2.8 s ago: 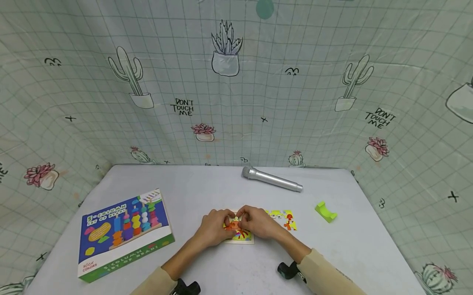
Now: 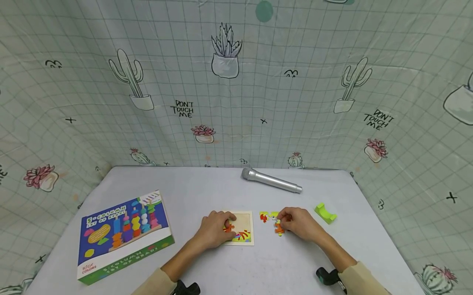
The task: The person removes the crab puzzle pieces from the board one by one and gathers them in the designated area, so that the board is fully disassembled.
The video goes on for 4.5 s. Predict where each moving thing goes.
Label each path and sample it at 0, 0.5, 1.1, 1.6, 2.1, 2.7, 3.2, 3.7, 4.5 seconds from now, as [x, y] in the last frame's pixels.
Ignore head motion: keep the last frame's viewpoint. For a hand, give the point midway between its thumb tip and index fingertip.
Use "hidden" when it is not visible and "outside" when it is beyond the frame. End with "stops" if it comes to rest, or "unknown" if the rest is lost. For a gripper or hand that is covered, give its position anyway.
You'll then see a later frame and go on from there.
right hand: [281, 220] [280, 221] [280, 219] [280, 220] [279, 220] [279, 219] [272, 220] [249, 226] [235, 226]

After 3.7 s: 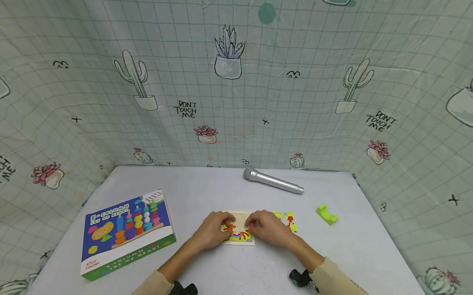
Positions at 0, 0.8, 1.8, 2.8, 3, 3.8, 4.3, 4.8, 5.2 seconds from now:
yellow puzzle piece with red-orange crab arm: [228, 228] [229, 228] [229, 227] [248, 222] [260, 222] [266, 226] stops
right hand: [250, 226] [236, 226] [235, 223] [252, 217] [263, 219] [270, 222] stops

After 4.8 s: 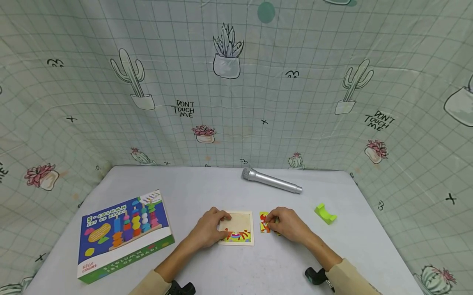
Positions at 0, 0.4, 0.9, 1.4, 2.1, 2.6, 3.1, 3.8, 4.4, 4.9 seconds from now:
corner puzzle piece with crab legs: [228, 238] [228, 238] [228, 238] [228, 238] [228, 238] [228, 238] [227, 234] [227, 233] [236, 230] [261, 234]
right hand: [269, 223] [267, 225] [268, 227] [268, 226] [244, 226] [232, 229] [231, 229] [232, 228] [241, 222] [265, 227]

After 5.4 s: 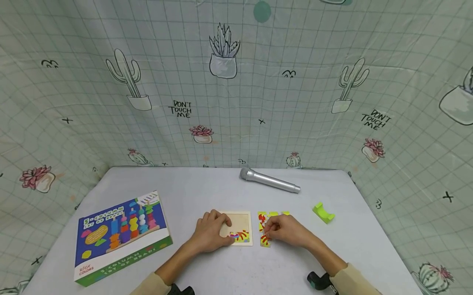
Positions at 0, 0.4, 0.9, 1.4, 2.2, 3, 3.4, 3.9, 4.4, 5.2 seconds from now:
right hand: [267, 233] [266, 231] [265, 232] [266, 230] [268, 226] [265, 236] [265, 236] [266, 238] [258, 232] [238, 234]

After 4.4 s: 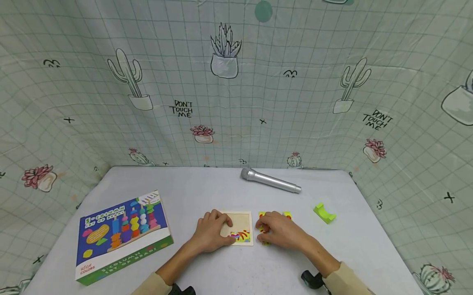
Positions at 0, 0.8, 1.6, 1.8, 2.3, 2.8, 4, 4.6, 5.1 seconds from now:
puzzle piece with purple and blue stripes: [236, 237] [236, 237] [234, 236] [233, 236] [235, 236] [238, 234] [281, 241] stops
right hand: [259, 232] [238, 233] [237, 233] [237, 231] [240, 231] [243, 229] [283, 236] stops

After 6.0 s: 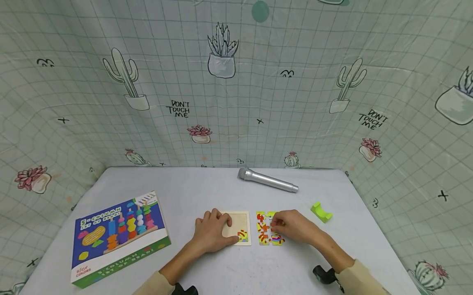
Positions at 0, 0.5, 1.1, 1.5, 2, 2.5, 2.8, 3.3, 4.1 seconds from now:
corner puzzle piece with crab legs: [243, 237] [243, 237] [242, 235] [254, 236] [285, 236] [289, 238] stops
right hand: [274, 228] [247, 231] [245, 231] [255, 229] [286, 230] stops

